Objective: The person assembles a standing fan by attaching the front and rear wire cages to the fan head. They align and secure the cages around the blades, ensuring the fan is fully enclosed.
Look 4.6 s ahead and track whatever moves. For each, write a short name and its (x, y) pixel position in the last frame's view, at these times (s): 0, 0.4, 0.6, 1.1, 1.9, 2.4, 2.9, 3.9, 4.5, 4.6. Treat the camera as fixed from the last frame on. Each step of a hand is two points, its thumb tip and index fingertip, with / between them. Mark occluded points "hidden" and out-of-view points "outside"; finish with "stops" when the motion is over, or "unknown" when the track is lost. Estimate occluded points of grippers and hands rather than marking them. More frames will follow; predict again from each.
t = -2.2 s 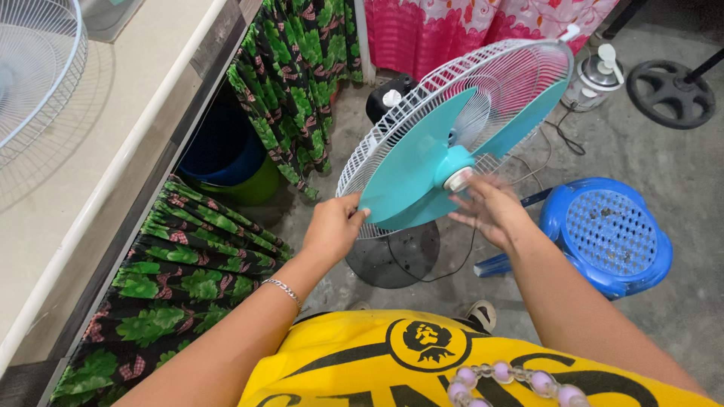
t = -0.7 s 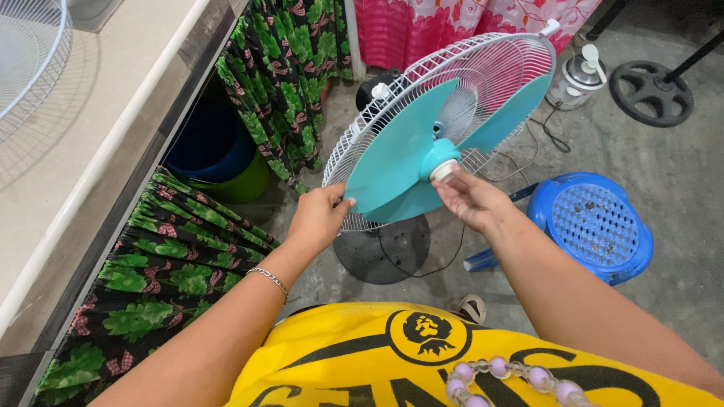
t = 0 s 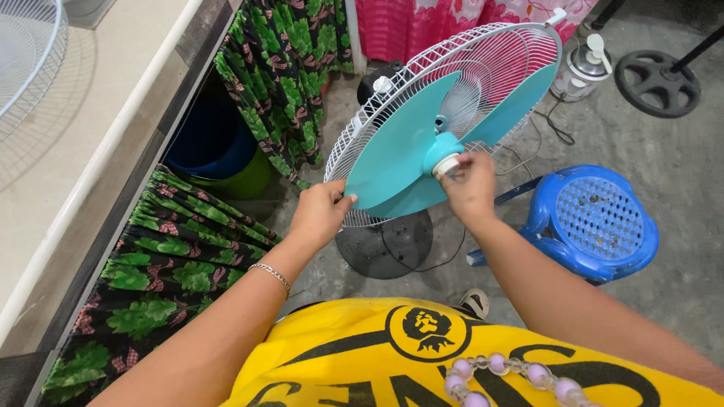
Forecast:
white blade cap nut: (447, 166) (449, 168) (446, 168) (447, 168) (446, 167) (442, 167) (446, 164) (439, 146) (440, 139) (439, 139)
standing fan with teal blades and rear cage: (441, 141) (445, 142) (442, 141) (442, 142) (445, 141) (443, 142) (443, 139) (437, 119) (442, 110) (441, 110)
left hand: (353, 198)/(353, 192) (351, 199)/(353, 188) (350, 200)/(352, 190) (349, 201)/(352, 193) (345, 196)/(351, 187) (349, 195)/(355, 182) (352, 183)/(351, 180) (346, 157)/(350, 146) stops
right hand: (443, 172)/(459, 160) (463, 161)/(441, 169) (442, 174)/(443, 171) (459, 160)/(441, 171) (439, 172)/(440, 182) (434, 175)/(453, 174) (432, 176)/(439, 178) (427, 152)/(454, 163) (431, 150)/(456, 148) (433, 150)/(457, 143)

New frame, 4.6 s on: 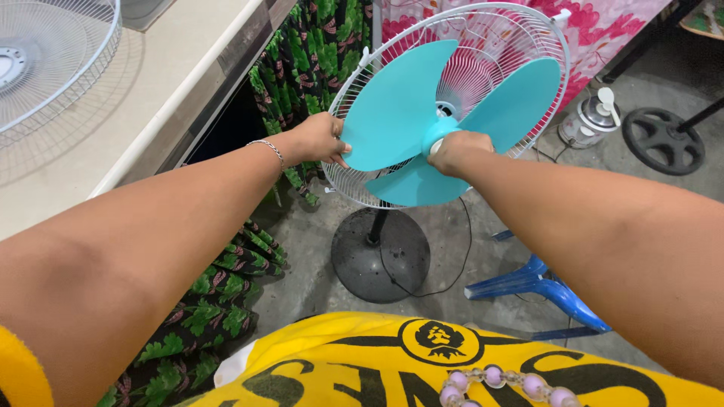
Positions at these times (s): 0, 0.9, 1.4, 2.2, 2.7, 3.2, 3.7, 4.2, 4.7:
white wire front fan guard with logo disc: (18, 62) (18, 62) (18, 62) (18, 62) outside outside outside (56, 316) (273, 244)
white blade cap nut: (437, 147) (433, 177) stops
standing fan with teal blades and rear cage: (441, 121) (440, 150) (435, 153) stops
left hand: (349, 148)/(350, 145) (340, 171)/(326, 170) (329, 206)/(319, 196) (112, 179)/(77, 168) (82, 109)/(79, 104) outside/(26, 14) outside outside outside
right hand: (431, 160)/(454, 156) (427, 189)/(444, 191) (438, 214)/(440, 220) (240, 223)/(245, 226) (233, 223)/(234, 225) (254, 221)/(257, 226) (334, 301)/(328, 301) (384, 239)/(360, 263) (438, 116)/(438, 160)

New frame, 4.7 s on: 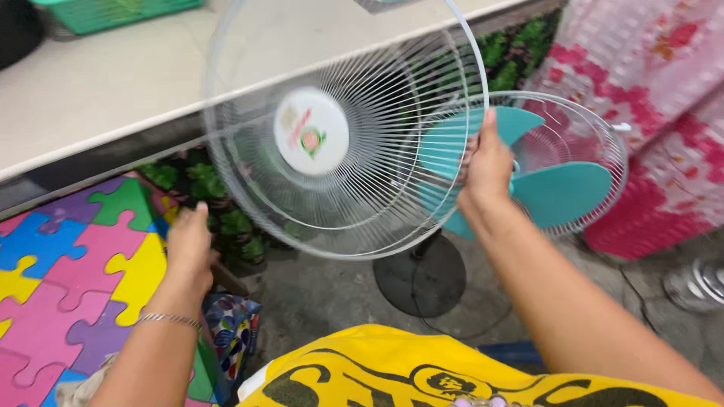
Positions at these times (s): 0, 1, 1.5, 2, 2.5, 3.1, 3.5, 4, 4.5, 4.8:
white wire front fan guard with logo disc: (337, 124) (466, 204) (459, 213) (476, 215) (470, 232) (469, 278) (471, 303) (467, 250) (470, 223) (465, 213)
left hand: (203, 207)/(208, 213) (325, 143)/(340, 154) (324, 152)/(335, 167) (339, 166)/(355, 174) (343, 187)/(355, 183) (329, 247)/(344, 242) (331, 232)/(338, 246) (350, 208)/(367, 209) (349, 187)/(359, 191) (344, 186)/(348, 190)
right hand: (493, 113)/(476, 148) (656, 191)/(646, 201) (610, 236)/(584, 237) (644, 269)/(623, 263) (622, 274)/(599, 270) (618, 277)/(610, 289) (627, 312)/(612, 322) (595, 290)/(584, 296) (599, 249)/(587, 250) (599, 203)/(588, 202)

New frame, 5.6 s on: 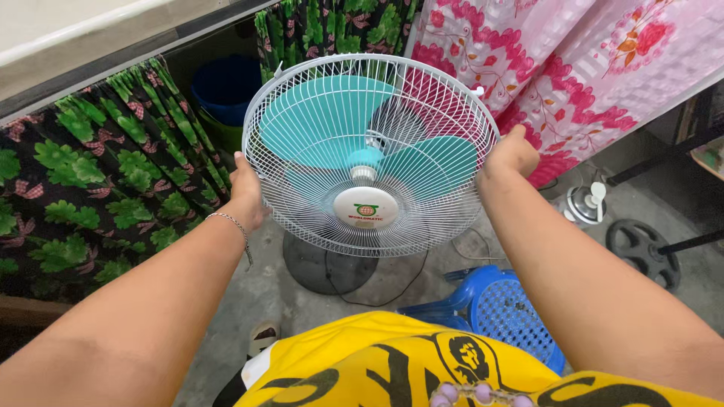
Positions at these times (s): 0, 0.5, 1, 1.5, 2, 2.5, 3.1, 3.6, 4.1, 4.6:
white wire front fan guard with logo disc: (369, 170) (372, 164) (368, 159) (365, 161) (363, 168) (362, 174) (362, 169) (360, 164) (361, 163) (358, 158)
left hand: (235, 155)/(244, 168) (239, 147)/(244, 163) (239, 148)/(244, 161) (245, 145)/(245, 148) (238, 123)/(220, 127) (285, 209)/(305, 221) (264, 201)/(273, 206) (269, 201)/(300, 201) stops
right hand: (517, 128)/(501, 141) (529, 130)/(505, 132) (502, 117)/(490, 129) (519, 99)/(490, 125) (510, 99)/(487, 129) (511, 102)/(485, 128) (516, 95)/(492, 125) (516, 93)/(495, 113) (456, 97)/(459, 84) (451, 89)/(457, 89)

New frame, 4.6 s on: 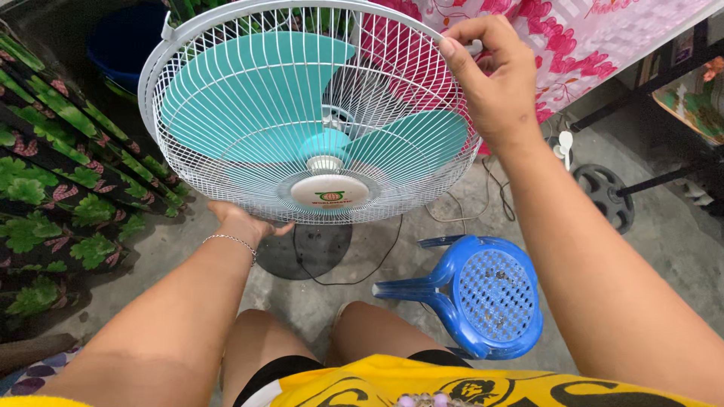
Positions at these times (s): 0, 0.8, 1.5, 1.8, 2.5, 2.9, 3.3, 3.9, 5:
white wire front fan guard with logo disc: (317, 124) (324, 125) (333, 265) (333, 265) (333, 265) (333, 265) (333, 265) (333, 265) (347, 263)
left hand: (213, 195)/(252, 188) (278, 5)/outside (272, 164)/(274, 116) (252, 239)/(262, 214) (299, 240)/(291, 213) (316, 225)/(300, 204) (282, 234)/(268, 220) (262, 266)/(254, 271) (322, 261)/(329, 267)
right hand: (443, 46)/(450, 45) (434, 32)/(442, 38) (504, 170)/(513, 168) (391, 275)/(390, 287) (417, 276)/(413, 271) (427, 273)/(424, 269) (421, 289)/(418, 287) (343, 258)/(341, 256) (371, 314)/(372, 275)

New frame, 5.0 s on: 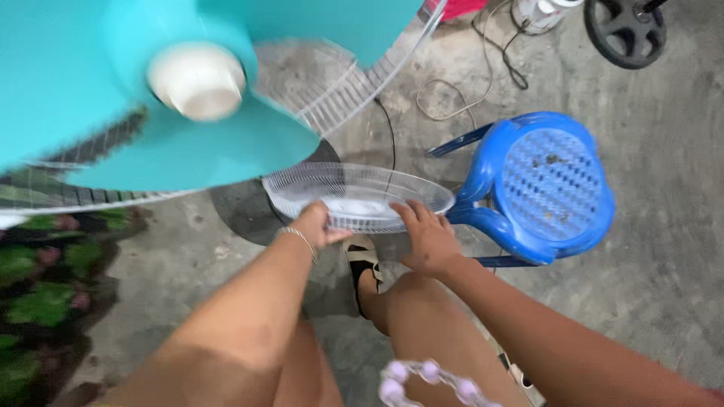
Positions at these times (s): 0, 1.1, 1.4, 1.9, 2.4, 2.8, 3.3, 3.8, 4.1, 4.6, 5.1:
white wire front fan guard with logo disc: (358, 200) (447, 85) outside hidden hidden (265, 227) (334, 156) (220, 21) outside outside outside
left hand: (327, 206)/(338, 210) outside/(55, 227) unknown
right hand: (406, 254)/(394, 206) outside outside outside/(650, 21) unknown

